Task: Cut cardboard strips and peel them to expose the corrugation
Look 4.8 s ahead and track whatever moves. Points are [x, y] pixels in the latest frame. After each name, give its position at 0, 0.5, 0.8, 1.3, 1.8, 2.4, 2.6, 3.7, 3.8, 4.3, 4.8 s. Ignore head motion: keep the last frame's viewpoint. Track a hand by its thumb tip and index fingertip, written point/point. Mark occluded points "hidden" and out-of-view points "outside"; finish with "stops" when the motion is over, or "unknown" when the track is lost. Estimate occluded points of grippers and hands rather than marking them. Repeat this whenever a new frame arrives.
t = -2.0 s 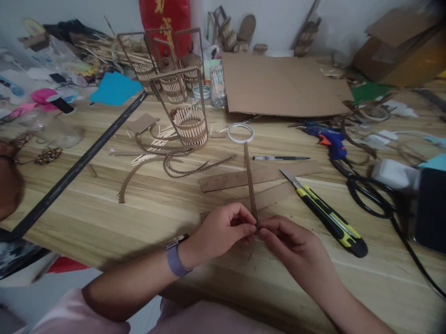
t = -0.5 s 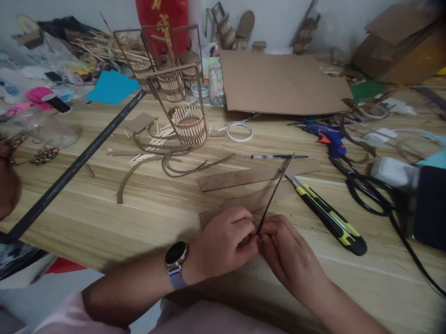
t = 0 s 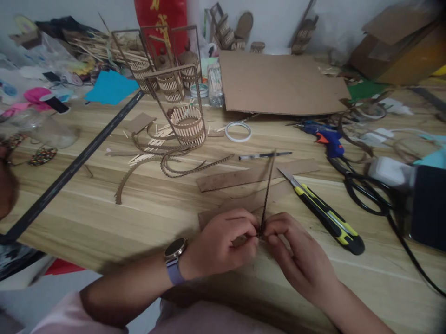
thin brown cardboard strip: [268, 193] [259, 192] [256, 192] [260, 192] [255, 192] [262, 188] [261, 194] [260, 195] [264, 196] [255, 198] [261, 200]
left hand: [257, 240]/[253, 249] [258, 240]/[253, 246] [265, 235]/[253, 246] [257, 236]/[250, 249] [263, 233]/[248, 243] [249, 228]/[250, 240] [248, 230]/[250, 241] [246, 229]/[254, 239] [246, 230]/[253, 240] [251, 226]/[257, 238] [245, 230]/[250, 242]
right hand: [268, 235]/[267, 241] [265, 237]/[263, 242] [265, 237]/[262, 241] [266, 238]/[265, 242] [266, 233]/[265, 236] [260, 235]/[254, 237] [259, 236]/[253, 237] [260, 236]/[252, 236] [261, 236]/[253, 233] stops

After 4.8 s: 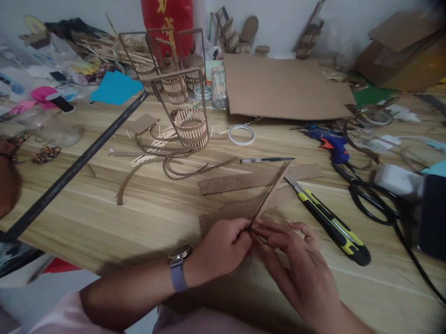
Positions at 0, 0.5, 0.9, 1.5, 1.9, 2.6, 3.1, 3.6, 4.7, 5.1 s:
thin brown cardboard strip: [263, 205] [261, 206] [261, 207] [261, 207] [261, 209] [265, 211] [260, 211] [260, 217] stops
left hand: [246, 236]/[252, 248] [252, 229]/[261, 242] [248, 233]/[257, 241] [252, 229]/[261, 239] [249, 234]/[258, 243] [249, 235]/[255, 244] [251, 231]/[262, 239] [249, 236]/[257, 246] [257, 233]/[263, 246] [254, 232]/[259, 245]
right hand: [265, 243]/[258, 240] [260, 240]/[253, 236] [262, 242]/[252, 240] [260, 241]/[256, 238] [261, 243]/[255, 241] [262, 244]/[257, 240] [259, 243]/[257, 238] [268, 243]/[260, 235] [274, 240]/[267, 236] [263, 243]/[255, 241]

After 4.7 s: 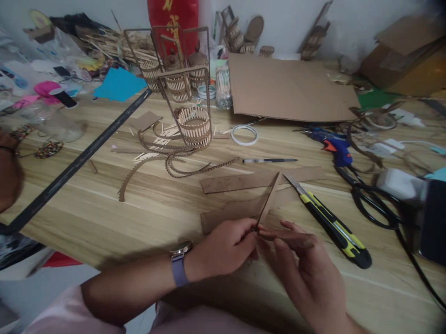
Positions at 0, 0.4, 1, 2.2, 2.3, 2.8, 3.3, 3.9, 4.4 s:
thin brown cardboard strip: [262, 219] [261, 218] [259, 222] [256, 224] [255, 225] [256, 225] [253, 225] [258, 227] [257, 230]
right hand: [276, 241]/[270, 236] [265, 243]/[257, 241] [268, 242]/[262, 239] [262, 245]/[256, 244] [264, 245]/[259, 244] [268, 244]/[259, 241] [262, 245]/[258, 242] [271, 243]/[263, 237] [273, 244]/[264, 236]

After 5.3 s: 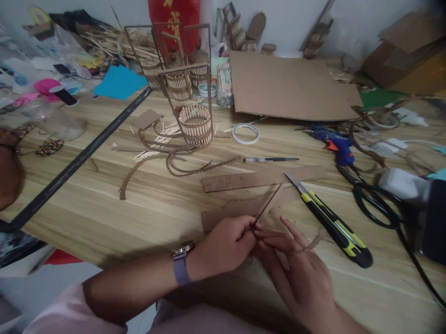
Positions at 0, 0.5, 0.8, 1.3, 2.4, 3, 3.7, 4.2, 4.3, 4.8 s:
right hand: [265, 244]/[259, 243] [272, 239]/[266, 239] [271, 240]/[264, 238] [276, 242]/[268, 237] [272, 240]/[265, 238] [273, 240]/[266, 237] [267, 247]/[260, 244] [265, 243]/[259, 244] [266, 244]/[260, 243] [262, 244]/[260, 241]

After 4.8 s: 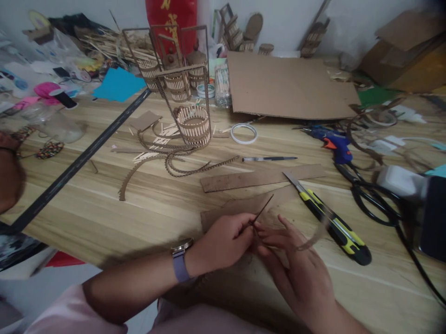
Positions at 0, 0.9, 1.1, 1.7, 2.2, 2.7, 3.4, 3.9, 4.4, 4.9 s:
right hand: [261, 243]/[259, 240] [261, 241]/[257, 243] [263, 241]/[258, 244] [271, 240]/[265, 237] [264, 241]/[256, 245] [266, 242]/[260, 245] [269, 242]/[263, 242] [273, 239]/[265, 238] [277, 234]/[270, 235] [277, 236]/[268, 235]

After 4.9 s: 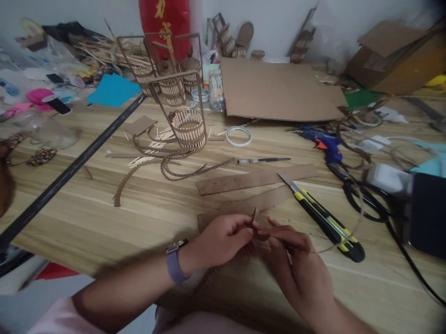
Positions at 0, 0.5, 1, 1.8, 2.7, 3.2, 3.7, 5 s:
left hand: [256, 230]/[263, 240] [252, 232]/[258, 233] [252, 232]/[255, 233] [250, 237]/[252, 243] [258, 229]/[254, 246] [251, 232]/[258, 245] [257, 230]/[257, 240] [257, 237]/[256, 245]
right hand: [272, 236]/[263, 236] [269, 238]/[264, 240] [271, 237]/[266, 238] [274, 235]/[265, 234] [262, 236]/[255, 239] [266, 237]/[259, 239] [265, 234]/[261, 236] [274, 231]/[270, 235]

